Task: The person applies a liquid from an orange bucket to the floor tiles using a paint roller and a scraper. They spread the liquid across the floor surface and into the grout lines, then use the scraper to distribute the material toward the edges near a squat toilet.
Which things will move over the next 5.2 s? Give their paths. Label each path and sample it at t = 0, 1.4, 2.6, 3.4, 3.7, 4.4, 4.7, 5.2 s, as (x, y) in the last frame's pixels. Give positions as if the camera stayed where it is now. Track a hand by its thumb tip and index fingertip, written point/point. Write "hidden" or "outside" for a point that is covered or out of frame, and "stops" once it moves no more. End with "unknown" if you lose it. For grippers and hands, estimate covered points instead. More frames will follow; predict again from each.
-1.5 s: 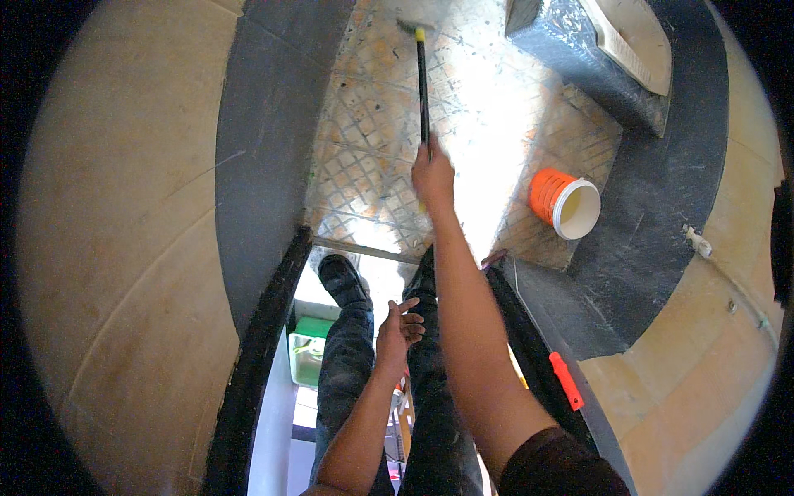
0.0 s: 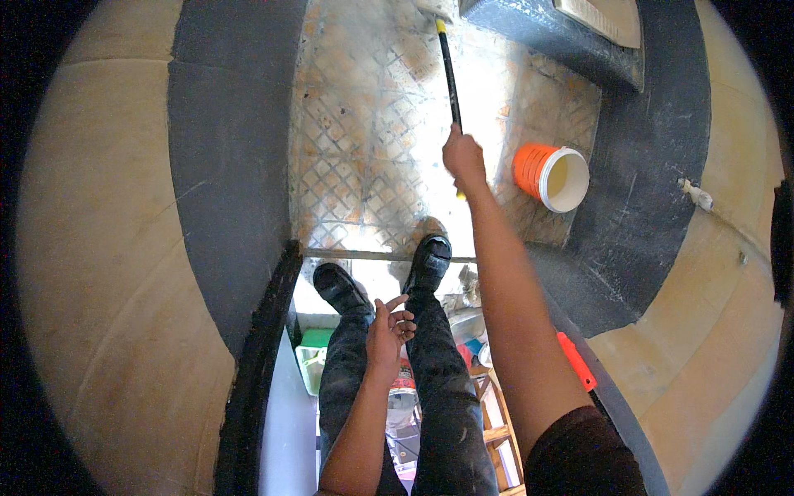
long-handled black and yellow scraper: (450, 82) (488, 187) (545, 119) (543, 119) (571, 130) (550, 115) (549, 114) (581, 107)
left hand: (379, 302)/(406, 300) (379, 298)/(406, 297) (394, 299)/(419, 298) (398, 298)/(422, 299) (410, 295)/(435, 299) (392, 297)/(418, 297) (397, 295)/(423, 295) (389, 297)/(417, 296)
right hand: (453, 130)/(457, 146) (474, 249)/(477, 254) (522, 171)/(527, 175) (521, 167)/(521, 171) (539, 182)/(542, 178) (525, 161)/(531, 160) (539, 175)/(542, 162) (599, 148)/(597, 131)

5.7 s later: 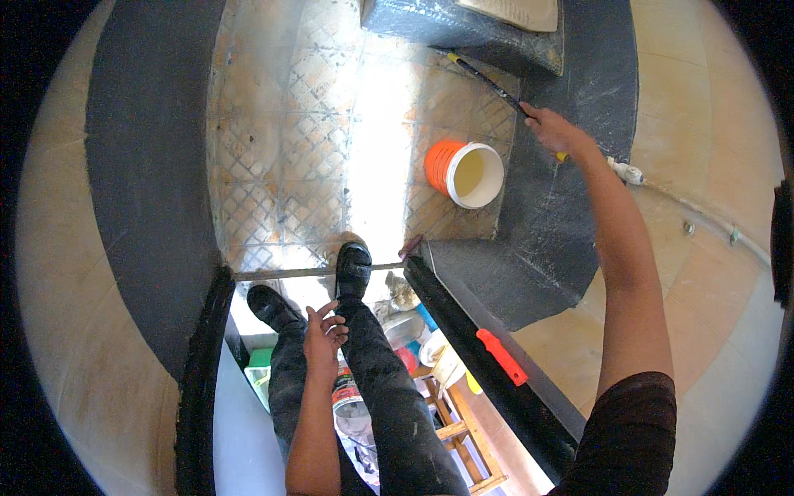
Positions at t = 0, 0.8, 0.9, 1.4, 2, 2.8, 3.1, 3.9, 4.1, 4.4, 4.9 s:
long-handled black and yellow scraper: (495, 89) (497, 90) (499, 92) (499, 89) (509, 94) (485, 91) (471, 77) (407, 72) (388, 89) (414, 83) (417, 92)
left hand: (309, 308)/(335, 306) (303, 316)/(329, 310) (302, 313)/(328, 307) (306, 331)/(327, 328) (303, 372)/(325, 367) (282, 391)/(305, 385) (283, 391)/(304, 386) (290, 395)/(308, 390) stops
right hand: (528, 120)/(519, 102) (531, 127)/(526, 110) (531, 125)/(525, 110) (540, 134)/(527, 104) (523, 135)/(521, 123) (503, 142)/(507, 139) (450, 114)/(451, 111) (405, 118)/(405, 123) (376, 139)/(388, 134) (418, 127)/(425, 120) (439, 141)/(443, 129)

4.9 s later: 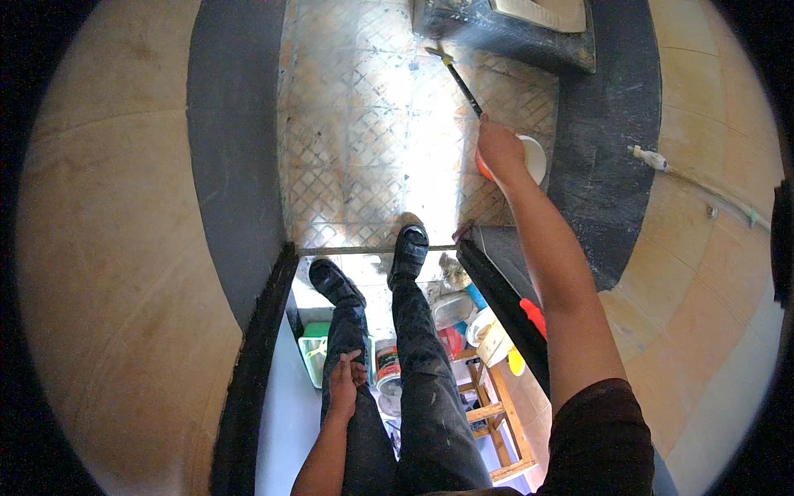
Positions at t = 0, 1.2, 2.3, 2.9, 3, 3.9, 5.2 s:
long-handled black and yellow scraper: (465, 91) (435, 83) (459, 69) (471, 76) (471, 82) (536, 124) (543, 108)
left hand: (343, 356)/(360, 355) (343, 355)/(362, 354) (341, 353)/(360, 352) (339, 353)/(358, 351) (339, 354)/(358, 351) (340, 350)/(353, 348) (380, 334)/(380, 324)
right hand: (486, 132)/(490, 123) (435, 121)/(438, 121) (464, 100)/(464, 101) (501, 112)/(501, 110) (507, 118)/(507, 113) (524, 150)/(528, 149) (518, 121)/(514, 118)

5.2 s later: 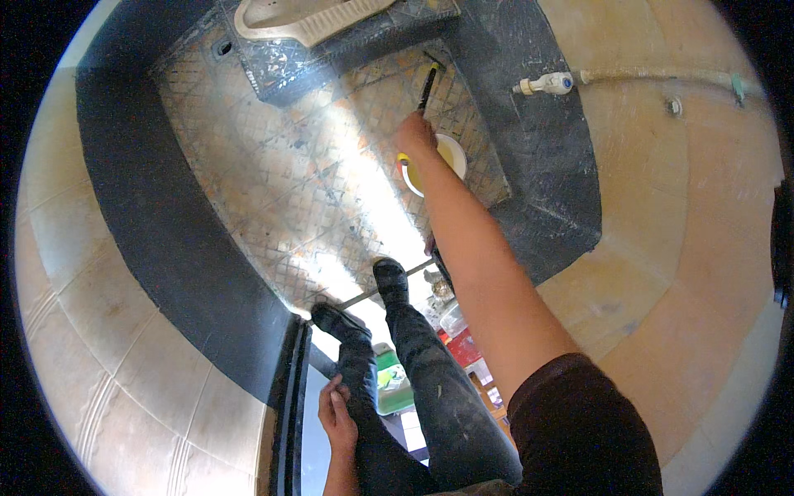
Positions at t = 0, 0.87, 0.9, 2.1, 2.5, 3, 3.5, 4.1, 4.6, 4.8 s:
long-handled black and yellow scraper: (424, 97) (385, 92) (408, 83) (404, 116) (390, 126) (420, 106) (422, 106) (419, 102) stops
left hand: (335, 391)/(341, 380) (350, 290)/(367, 292) (349, 289)/(366, 291) (336, 294)/(360, 295) (347, 292)/(371, 296) (357, 288)/(380, 294) (359, 291)/(382, 296) (358, 294)/(381, 298) stops
right hand: (405, 130)/(403, 125) (378, 115)/(377, 116) (377, 112)/(377, 111) (417, 156)/(421, 145) (394, 164)/(399, 148) (419, 145)/(424, 133) (419, 139)/(426, 133) (415, 129)/(422, 125) (407, 129)/(416, 127) (406, 127)/(416, 119)

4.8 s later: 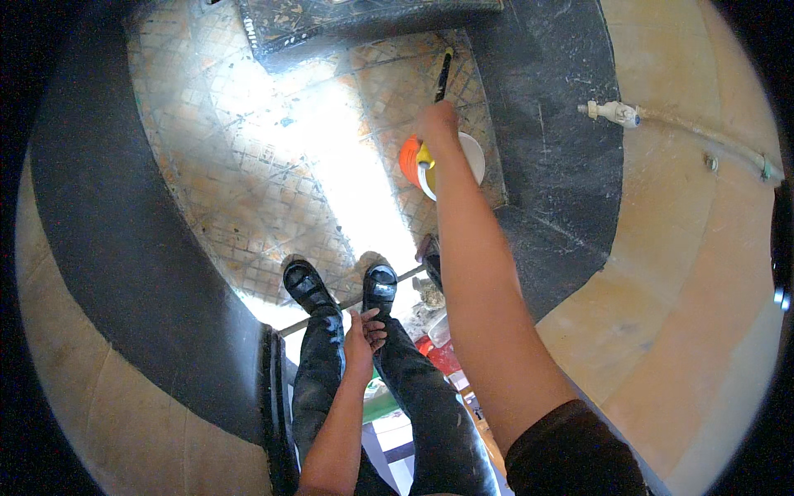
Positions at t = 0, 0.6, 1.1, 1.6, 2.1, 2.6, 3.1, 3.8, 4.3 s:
long-handled black and yellow scraper: (442, 87) (440, 89) (426, 81) (427, 70) (443, 64) (421, 83) (394, 77) (419, 64) (369, 98)
left hand: (352, 312)/(377, 314) (355, 310)/(380, 314) (346, 311)/(374, 314) (336, 309)/(366, 309) (331, 307)/(361, 307) (319, 305)/(350, 303) (329, 308)/(357, 307) (321, 304)/(351, 302) (321, 305)/(350, 304)
right hand: (421, 118)/(432, 111) (413, 124)/(431, 107) (389, 128)/(403, 113) (391, 116)/(397, 103) (412, 80)/(418, 75) (409, 72)/(410, 74) (367, 116)/(377, 112) (373, 91)/(384, 93) (342, 141)/(354, 140)

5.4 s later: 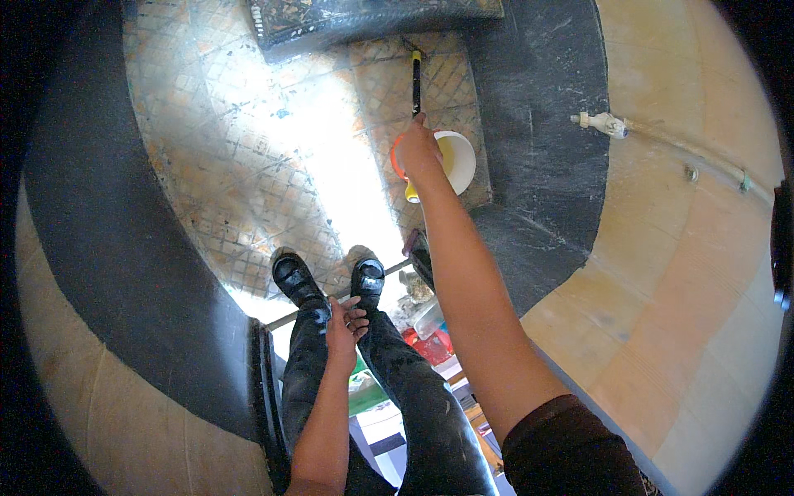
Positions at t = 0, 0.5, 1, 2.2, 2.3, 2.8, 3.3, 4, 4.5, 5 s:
long-handled black and yellow scraper: (417, 99) (423, 108) (428, 105) (482, 132) (488, 127) (491, 140) stops
left hand: (332, 300)/(358, 301) (333, 303)/(359, 304) (334, 302)/(360, 303) (352, 300)/(374, 304) (355, 299)/(377, 303) (362, 295)/(383, 300) (359, 293)/(381, 297) (357, 298)/(379, 301) (363, 293)/(382, 296) (356, 297)/(379, 298)
right hand: (407, 147)/(422, 117) (420, 146)/(435, 125) (422, 141)/(428, 127) (490, 169)/(496, 150) (492, 166)/(499, 147) (498, 171)/(505, 154) (497, 172)/(502, 155) (505, 179)/(508, 161) stops

